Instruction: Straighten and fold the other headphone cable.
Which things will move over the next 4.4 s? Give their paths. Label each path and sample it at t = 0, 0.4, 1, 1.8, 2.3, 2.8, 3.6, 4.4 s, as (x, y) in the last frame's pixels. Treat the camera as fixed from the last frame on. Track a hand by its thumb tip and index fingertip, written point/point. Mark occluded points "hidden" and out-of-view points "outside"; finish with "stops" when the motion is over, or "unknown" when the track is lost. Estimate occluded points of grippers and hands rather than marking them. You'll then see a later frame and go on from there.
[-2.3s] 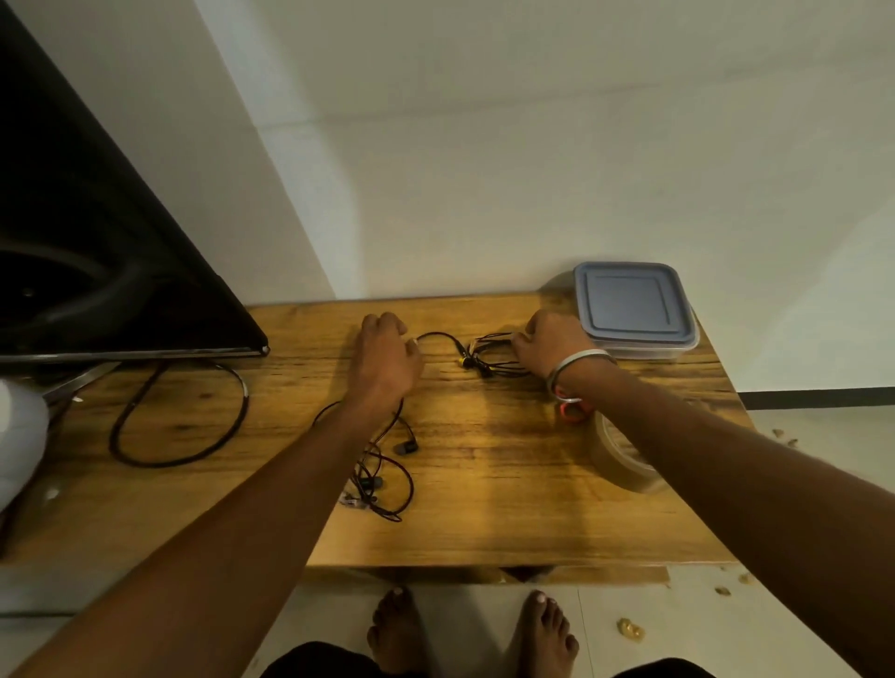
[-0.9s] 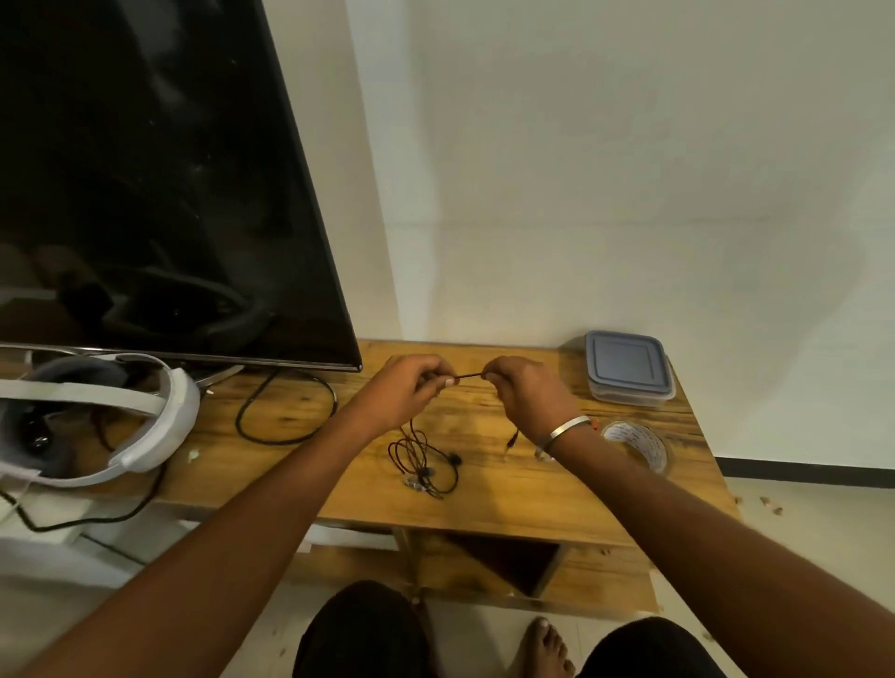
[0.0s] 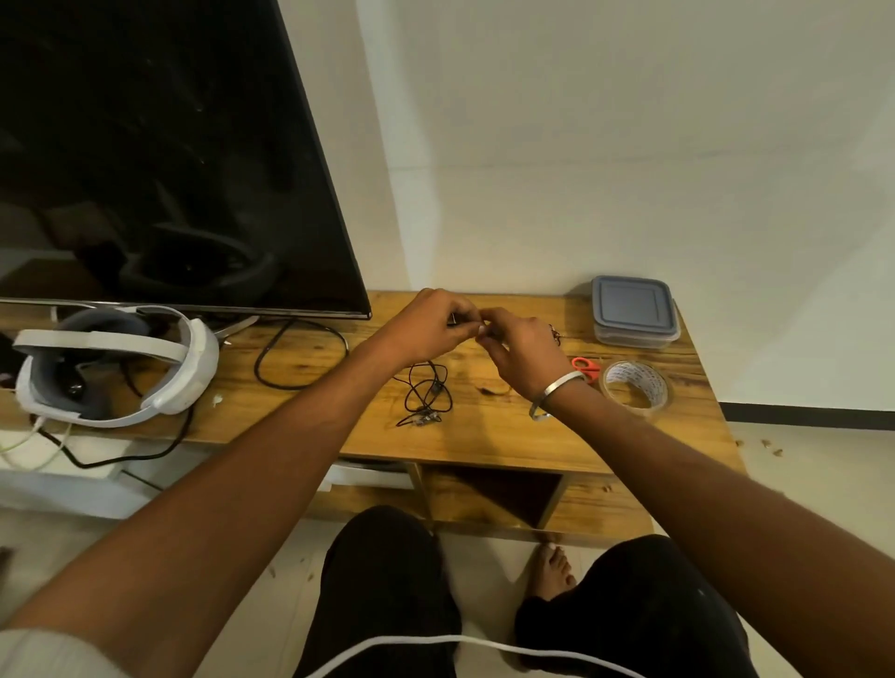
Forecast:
black wired earphones: (431, 380) (436, 372) (424, 390) (425, 384) (433, 382) (436, 377) (455, 367) (463, 378)
left hand: (483, 327)/(485, 329) (476, 326)/(476, 331) (479, 327)/(478, 332) (466, 321)/(461, 333) (478, 327)/(475, 333) (459, 320)/(467, 326) (420, 335)/(447, 333) (466, 317)/(472, 327)
right hand: (482, 335)/(478, 311) (514, 330)/(506, 332) (482, 360)/(488, 320) (525, 358)/(526, 344) (492, 326)/(487, 331) (531, 332)/(526, 337) (514, 324)/(507, 331) (524, 365)/(525, 375)

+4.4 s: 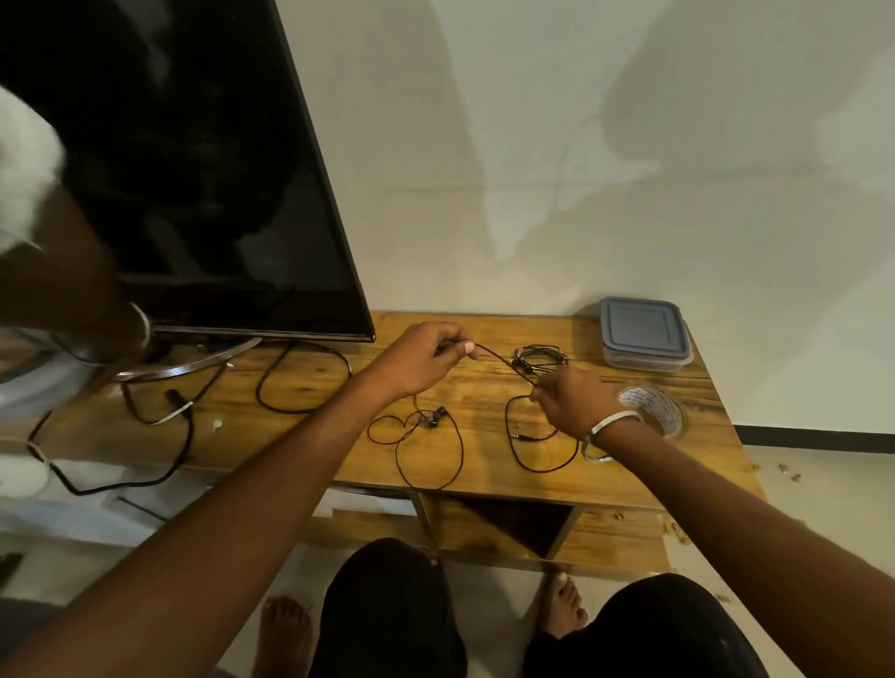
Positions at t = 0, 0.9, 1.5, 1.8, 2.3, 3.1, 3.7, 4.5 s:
black wired earphones: (468, 405) (495, 394) (498, 394) (507, 406) (506, 420) (512, 416) (521, 412) (528, 422)
left hand: (472, 343)/(478, 353) (477, 348)/(475, 358) (496, 347)/(488, 357) (482, 340)/(478, 348) (506, 390)/(510, 367) (502, 364)/(496, 367) (485, 361)/(475, 368) (493, 357)/(490, 370)
right hand: (532, 392)/(533, 401) (552, 381)/(552, 388) (518, 349)/(507, 355) (556, 352)/(547, 362) (519, 354)/(507, 366) (500, 397)/(517, 337) (556, 368)/(558, 372) (524, 351)/(514, 355)

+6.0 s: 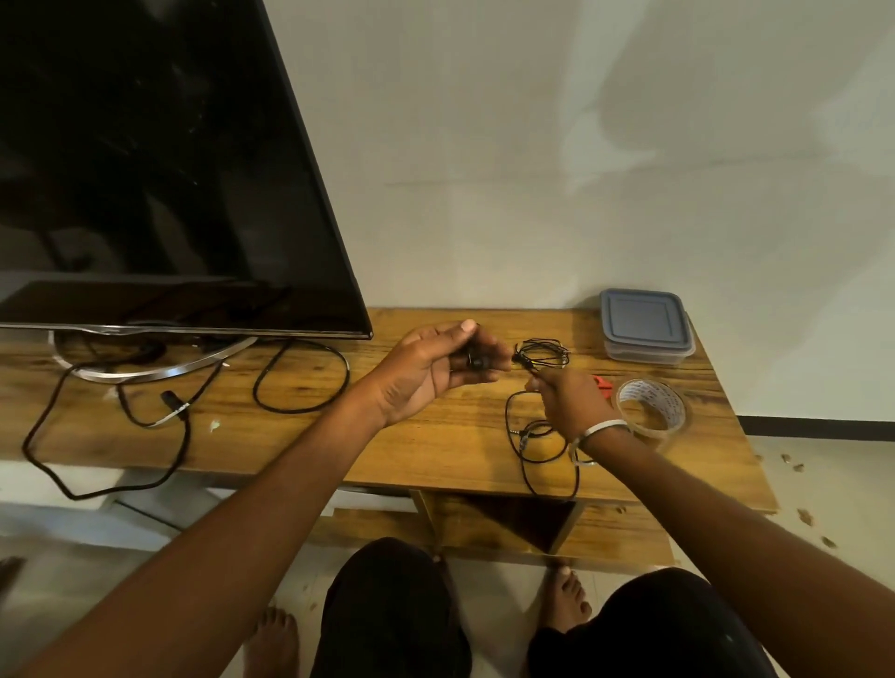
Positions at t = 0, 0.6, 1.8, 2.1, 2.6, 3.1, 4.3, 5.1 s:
black wired earphones: (526, 419) (509, 409) (525, 430) (519, 431) (489, 402) (488, 399) (511, 413) (499, 407)
left hand: (477, 326)/(500, 343) (489, 351)/(506, 360) (493, 407)/(502, 424) (493, 376)/(496, 402) (472, 332)/(489, 347) (471, 337)/(487, 354) (493, 397)/(503, 412) (506, 362)/(510, 388)
right hand: (539, 379)/(528, 388) (472, 430)/(461, 438) (492, 395)/(493, 395) (506, 380)/(502, 383) (505, 387)/(488, 395) (499, 392)/(488, 402) (506, 386)/(499, 404) (507, 371)/(503, 386)

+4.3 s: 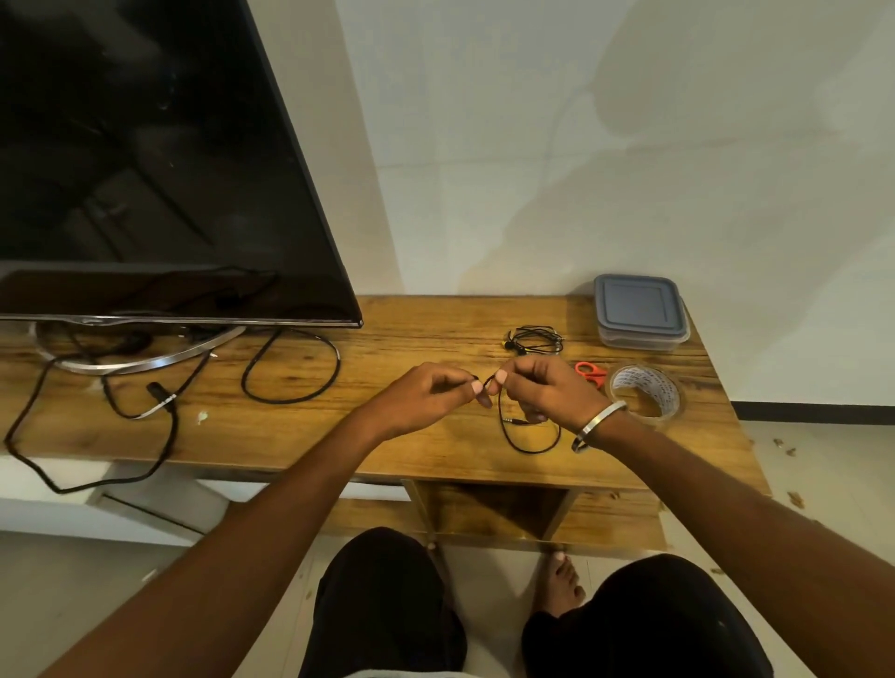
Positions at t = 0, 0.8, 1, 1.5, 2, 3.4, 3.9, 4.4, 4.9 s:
black wired earphones: (503, 401) (491, 395) (485, 394) (487, 382) (470, 358) (485, 366) (463, 363) (470, 387) (468, 410)
left hand: (485, 385)/(496, 400) (498, 349)/(502, 376) (482, 350)/(495, 377) (480, 329)/(502, 349) (480, 312)/(502, 327) (475, 316)/(501, 327) (481, 344)/(499, 338) (489, 386)/(498, 405) (485, 385)/(488, 419)
right hand: (498, 374)/(491, 392) (499, 358)/(495, 374) (499, 352)/(494, 372) (502, 383)/(480, 374) (479, 392)/(464, 410) (506, 378)/(494, 390) (483, 403)/(468, 408) (494, 390)/(484, 397) (508, 377)/(500, 380)

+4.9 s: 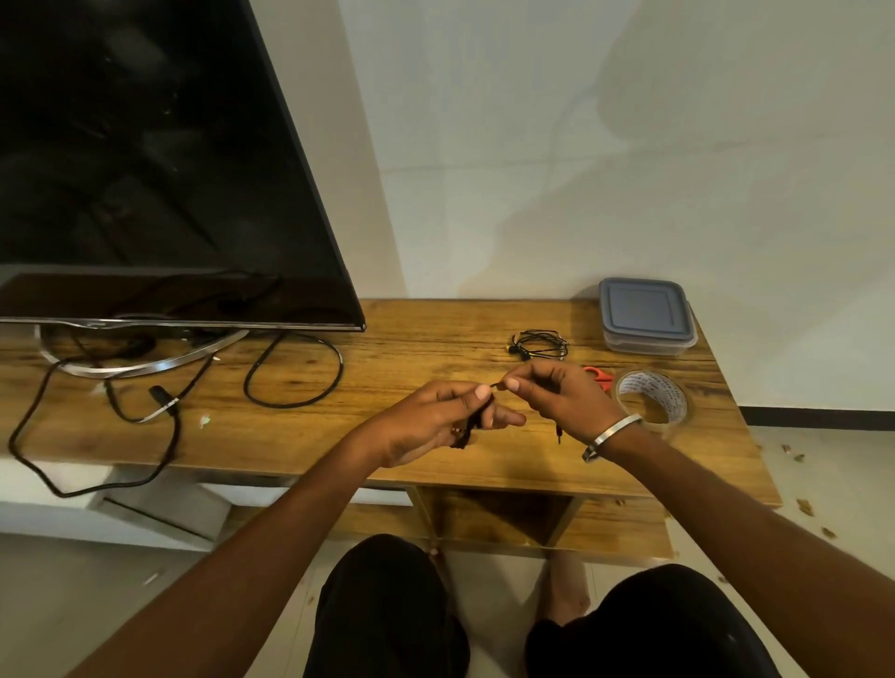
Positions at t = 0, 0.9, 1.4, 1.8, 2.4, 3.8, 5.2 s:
black wired earphones: (473, 417) (488, 373) (478, 372) (465, 363) (458, 368) (471, 374) (466, 391)
left hand: (489, 391)/(492, 425) (507, 361)/(521, 384) (485, 347)/(503, 376) (458, 330)/(481, 351) (445, 330)/(466, 345) (457, 336)/(478, 343) (454, 353)/(469, 365)
right hand: (512, 382)/(504, 385) (485, 405)/(476, 414) (481, 410)/(464, 399) (470, 410)/(469, 393) (480, 388)/(475, 380) (482, 395)/(466, 385) (481, 407)/(475, 400)

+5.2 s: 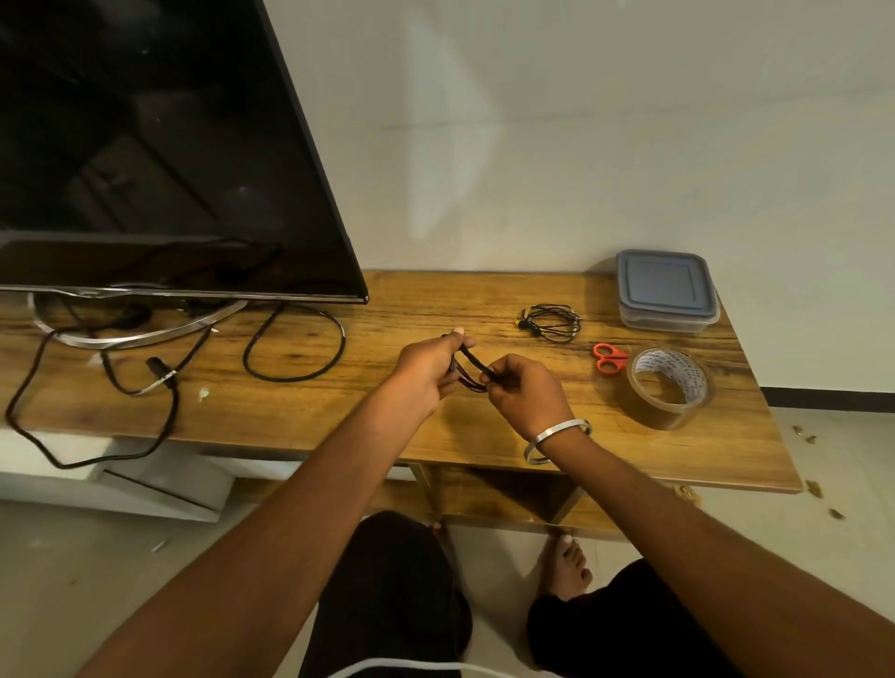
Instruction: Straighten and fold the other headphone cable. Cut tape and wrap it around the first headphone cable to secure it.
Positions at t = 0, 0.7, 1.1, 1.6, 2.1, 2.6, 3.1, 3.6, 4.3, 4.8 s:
black wired earphones: (474, 368) (461, 367) (456, 352) (451, 354) (451, 355) (450, 354) (450, 354) (443, 353) stops
roll of brown packing tape: (664, 386) (664, 386) (664, 386) (664, 386) (664, 386) (664, 386) (664, 386) (664, 386) (662, 381) (647, 361)
left hand: (461, 328)/(477, 341) (446, 351)/(460, 364) (448, 343)/(435, 345) (448, 334)/(424, 328) (430, 336)/(433, 336) (428, 343)/(441, 333) (429, 337)/(435, 334) (517, 344)/(521, 330) (608, 378)/(609, 358) (618, 345)/(619, 330)
right hand: (489, 384)/(483, 377) (480, 379)/(474, 374) (474, 356)/(472, 352) (475, 354)/(474, 346) (474, 355)/(476, 345) (477, 356)/(476, 345) (479, 358)/(482, 344) (549, 354)/(547, 332) (628, 385)/(637, 386) (668, 367)/(657, 364)

